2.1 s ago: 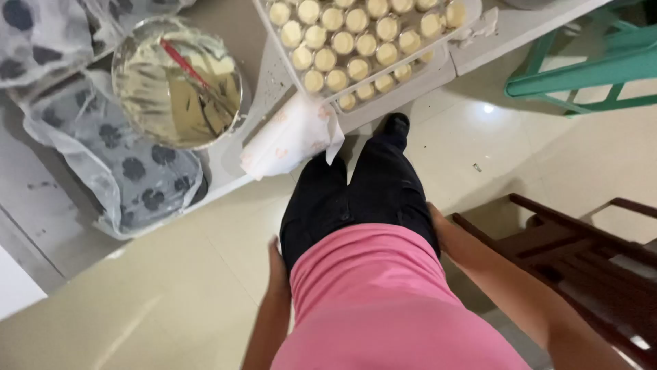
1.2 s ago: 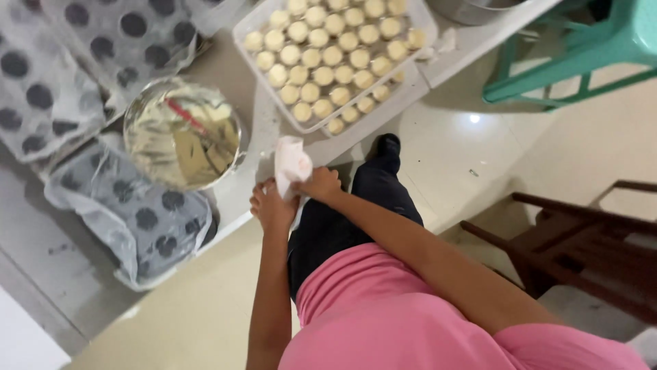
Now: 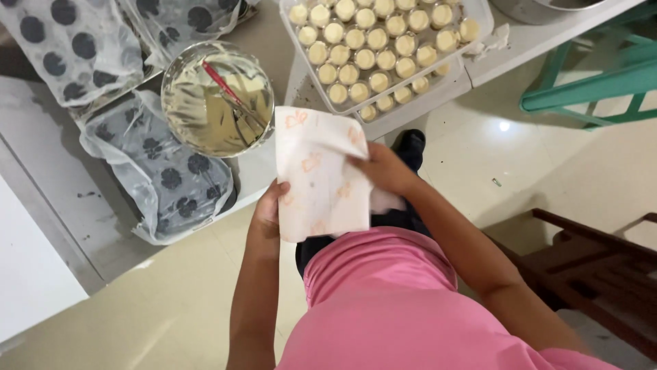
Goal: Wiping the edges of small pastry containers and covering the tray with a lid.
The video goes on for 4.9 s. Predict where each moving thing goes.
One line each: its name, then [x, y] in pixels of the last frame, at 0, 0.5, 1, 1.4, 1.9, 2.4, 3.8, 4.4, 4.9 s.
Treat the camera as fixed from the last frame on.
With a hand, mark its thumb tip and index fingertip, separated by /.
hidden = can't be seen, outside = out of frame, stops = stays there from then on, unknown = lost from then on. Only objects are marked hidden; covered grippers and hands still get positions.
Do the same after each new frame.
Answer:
paper towel roll with orange print: [308, 175] [308, 207] [317, 205] [310, 200] [293, 163] [285, 150] [191, 103] stops
crumpled paper towel sheet: [378, 195] [402, 187] [399, 183] [403, 179] [387, 207] [394, 167] outside outside outside
left hand: [288, 183]/[304, 167] [295, 218]/[312, 192] [297, 220]/[315, 195] [308, 204]/[302, 186] [301, 182]/[287, 156] [301, 165]/[290, 150] [269, 54]/[269, 50] [265, 43]/[266, 46] [263, 36]/[261, 35]
right hand: [345, 168]/[347, 165] [387, 184]/[385, 171] [392, 169]/[383, 153] [411, 139]/[396, 141] [402, 200]/[396, 199] [400, 171]/[398, 160] outside outside outside

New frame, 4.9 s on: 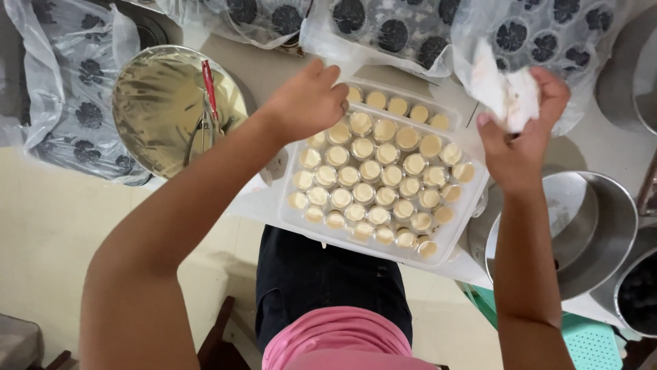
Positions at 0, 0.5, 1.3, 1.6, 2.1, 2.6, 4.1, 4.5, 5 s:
crumpled paper towel sheet: [505, 90] [373, 54] [350, 78] [352, 83] [352, 41] [351, 90] [368, 104] [364, 105] [371, 102]
small clear cup of cream pastry: hidden [277, 172] [259, 220] [260, 220] [257, 219] [260, 224] stops
left hand: [330, 110]/[330, 105] [263, 174]/[269, 168] [252, 223]/[254, 215] [255, 221]/[255, 215] [254, 220]/[253, 215] [255, 224]/[255, 219] stops
right hand: [492, 107]/[523, 82] [378, 88]/[374, 62] [364, 85]/[349, 56] [363, 95]/[341, 82] [362, 62]/[344, 49] [367, 96]/[345, 96] [379, 91]/[367, 94] [365, 92]/[350, 93] [377, 97]/[368, 92]

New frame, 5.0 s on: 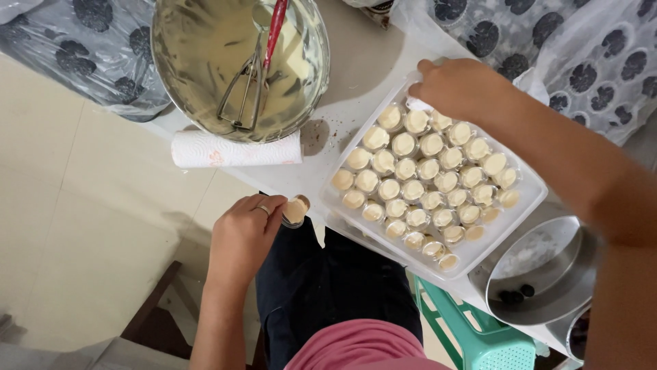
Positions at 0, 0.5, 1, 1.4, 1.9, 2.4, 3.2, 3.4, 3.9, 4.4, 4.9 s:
crumpled paper towel sheet: [418, 103] [423, 93] [530, 65] [551, 83] [541, 208] [549, 269] [526, 256] [527, 252] [452, 234] [326, 255] [290, 284]
small clear cup of cream pastry: [294, 212] [294, 211] [295, 210] [295, 212] [377, 95] [377, 87] [381, 87] [382, 87] [372, 98] stops
left hand: [281, 210]/[279, 202] [282, 210]/[281, 203] [282, 211]/[281, 202] [284, 211]/[283, 202] [377, 87]/[372, 86] [383, 76]/[381, 79] [381, 81]/[394, 71] [380, 83]/[392, 76] [416, 249]/[422, 210] [322, 288]/[326, 244] [256, 323]/[274, 282]
right hand: [427, 99]/[416, 91] [439, 97]/[428, 80] [507, 75]/[513, 61] [562, 80]/[543, 82] [554, 217]/[550, 203] [557, 282]/[560, 254] [535, 271]/[536, 243] [560, 262]/[534, 230] [471, 241]/[474, 211] [336, 266]/[345, 245] [304, 286]/[304, 264]

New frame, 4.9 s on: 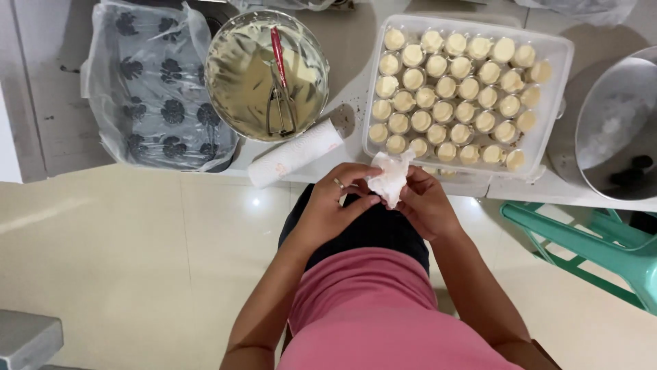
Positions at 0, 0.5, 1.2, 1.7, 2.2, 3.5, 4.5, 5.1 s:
crumpled paper towel sheet: [390, 177] [373, 176] [397, 196] [389, 184] [368, 225] [429, 218] [428, 158] [400, 56]
left hand: [376, 202]/[376, 164] [374, 180]/[364, 174] [384, 202]/[383, 193] [361, 195]/[351, 169] [369, 232]/[368, 208] [413, 225]/[427, 197] [384, 190]/[379, 154] [396, 154]/[362, 79]
right hand: [403, 184]/[395, 170] [399, 209]/[407, 167] [401, 214]/[407, 185] [433, 194]/[434, 173] [391, 223]/[396, 211] [437, 212]/[451, 178] [419, 160]/[423, 136] [396, 61]/[398, 44]

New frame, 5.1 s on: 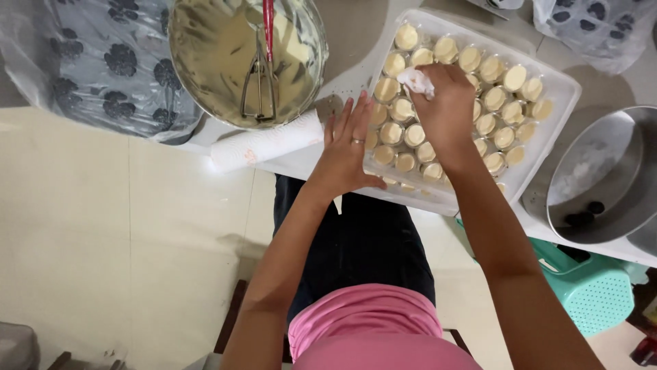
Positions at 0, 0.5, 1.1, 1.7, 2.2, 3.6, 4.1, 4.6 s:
crumpled paper towel sheet: [416, 82] [414, 90] [412, 96] [459, 97] [452, 115] [436, 124] [401, 110] [403, 130]
left hand: [385, 188]/[368, 100] [381, 183]/[367, 100] [381, 183]/[367, 99] [391, 128]/[373, 98] [386, 137]/[385, 107] [381, 146]/[377, 129] [377, 155]/[368, 144] [377, 154]/[369, 138]
right hand: [410, 86]/[417, 68] [412, 95]/[416, 81] [407, 103]/[414, 92] [458, 95]/[456, 95] [447, 115]/[455, 116] [436, 120]/[443, 116] [395, 107]/[409, 108] [407, 124]/[418, 123]

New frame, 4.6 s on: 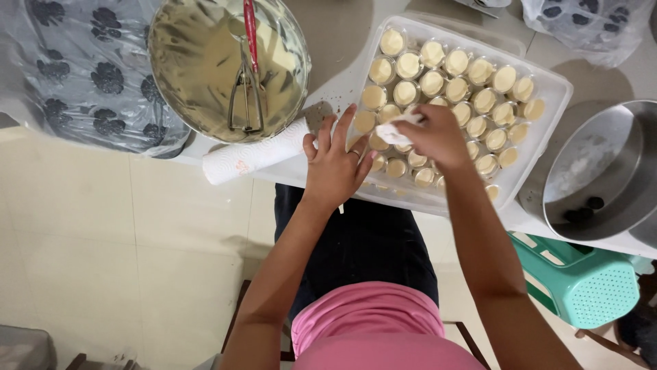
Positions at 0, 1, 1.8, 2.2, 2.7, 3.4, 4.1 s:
crumpled paper towel sheet: [398, 129] [402, 204] [385, 155] [391, 205] [535, 223] [477, 218] [495, 231]
left hand: [373, 156]/[364, 140] [385, 210]/[382, 194] [357, 177]/[355, 172] [357, 178]/[357, 170] [395, 197]/[397, 187] [452, 221]/[457, 208] [453, 213]/[476, 198]
right hand: [401, 123]/[413, 121] [403, 209]/[405, 194] [387, 151]/[397, 154] [398, 196]/[407, 199] [542, 225]/[554, 222] [482, 219]/[491, 219] [500, 231]/[508, 233]

